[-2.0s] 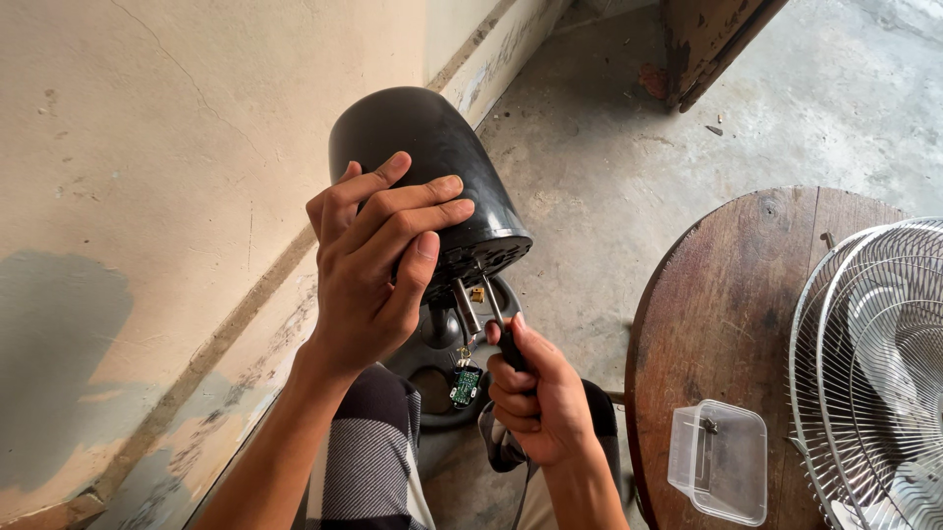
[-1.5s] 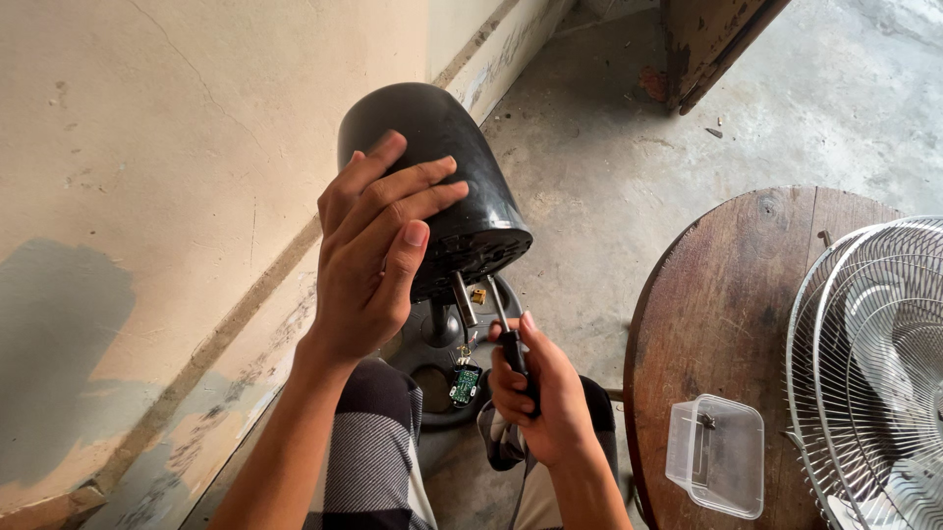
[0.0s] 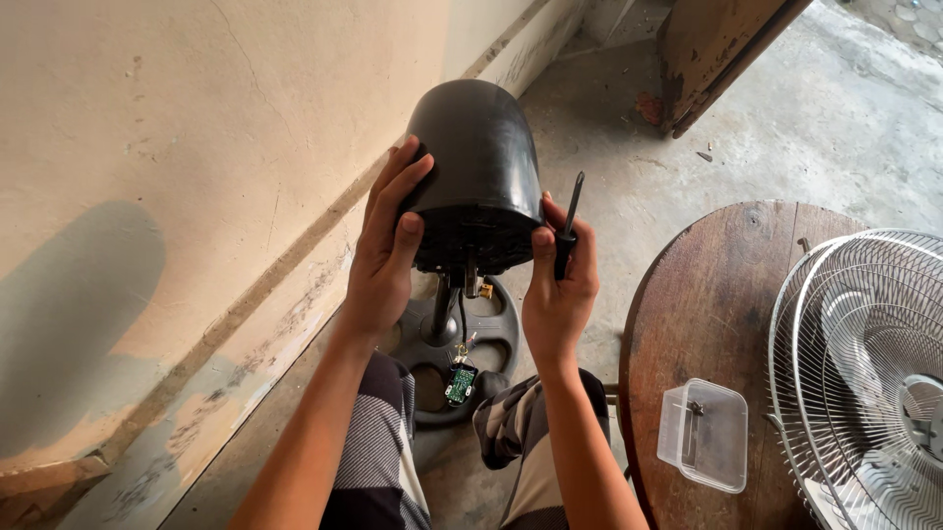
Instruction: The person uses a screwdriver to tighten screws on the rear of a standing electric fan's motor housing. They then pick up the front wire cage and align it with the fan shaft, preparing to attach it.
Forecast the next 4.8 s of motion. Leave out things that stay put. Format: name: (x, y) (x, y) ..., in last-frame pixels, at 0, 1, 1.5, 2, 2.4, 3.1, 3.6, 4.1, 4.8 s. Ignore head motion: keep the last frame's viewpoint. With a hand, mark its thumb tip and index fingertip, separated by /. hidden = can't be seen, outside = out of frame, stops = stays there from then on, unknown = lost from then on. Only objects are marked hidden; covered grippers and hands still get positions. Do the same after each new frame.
black-handled screwdriver: (566, 236) (635, 371) (747, 479) outside outside outside outside outside outside
wire fan cage with black center ring: (914, 397) (914, 397) (914, 397) (914, 397) (914, 397) (905, 411) (900, 412) outside (797, 327)
black fan motor housing: (473, 174) (484, 208) stops
left hand: (415, 217)/(431, 164) (460, 383)/(469, 363) (655, 461)/(663, 443) (755, 511)/(766, 480) (798, 465)/(799, 434) (748, 349)/(735, 293) (728, 305)/(712, 284) (746, 289)/(742, 265) (462, 321)/(457, 264)
right hand: (542, 230)/(548, 207) (617, 369)/(618, 346) (730, 474)/(727, 453) outside outside outside outside outside (853, 495)/(853, 469)

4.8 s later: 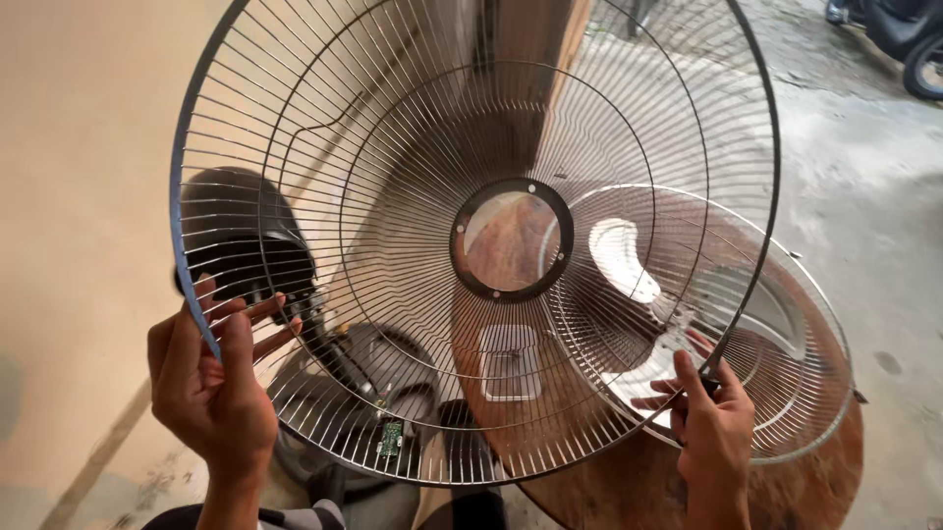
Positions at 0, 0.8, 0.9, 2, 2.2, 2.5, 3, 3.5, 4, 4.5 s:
black-handled screwdriver: (709, 383) (565, 345) (564, 337) (552, 226) (540, 229) (526, 235) (528, 237) (525, 252) (516, 291) (492, 341)
wire fan cage with black center ring: (510, 240) (307, 294) (300, 304) (303, 291) (303, 294) (306, 302) (314, 300) (304, 304) (295, 299) (295, 299)
left hand: (235, 316)/(218, 279) outside outside (51, 377)/(76, 362) (79, 383)/(94, 367) (111, 395)/(130, 383) (133, 389)/(146, 380) (93, 396)/(51, 387) (79, 417)/(1, 413) (210, 404)/(175, 376)
right hand: (683, 358)/(687, 340) (538, 342)/(543, 317) (537, 334)/(539, 318) (519, 212)/(524, 199) (509, 211)/(514, 199) (495, 214)/(501, 202) (498, 221)/(503, 214) (499, 239)/(511, 218) (504, 267)/(508, 231) (494, 327)/(476, 283)

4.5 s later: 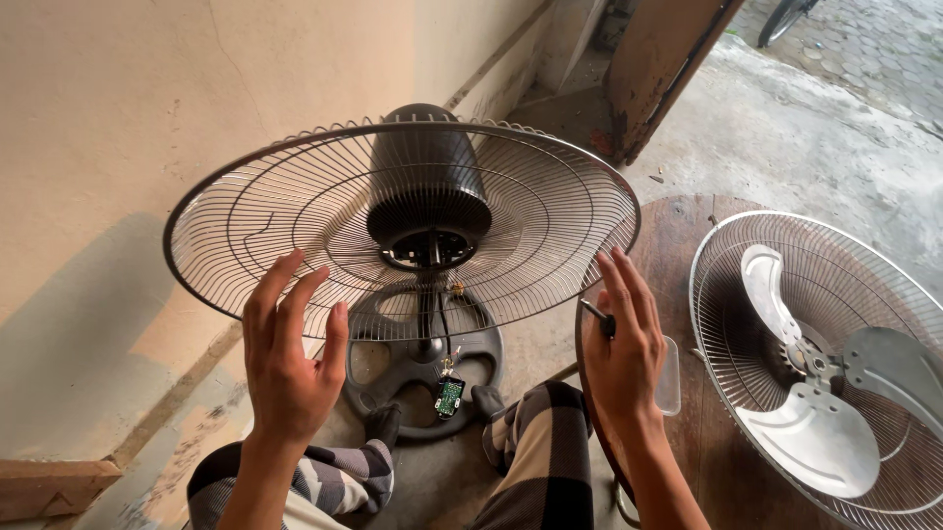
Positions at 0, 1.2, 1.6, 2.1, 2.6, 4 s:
black-handled screwdriver: (603, 319) (710, 406) (691, 402) (668, 414) (664, 417) (655, 410)
left hand: (341, 308)/(320, 275) (566, 361)/(566, 342) (622, 360)/(619, 348) (629, 354)/(625, 344) (604, 351)/(620, 347) (624, 366)/(611, 361)
right hand: (603, 307)/(605, 260) (689, 398)/(691, 365) (668, 382)/(670, 363) (644, 394)/(650, 367) (640, 398)/(636, 375) (635, 395)/(628, 376)

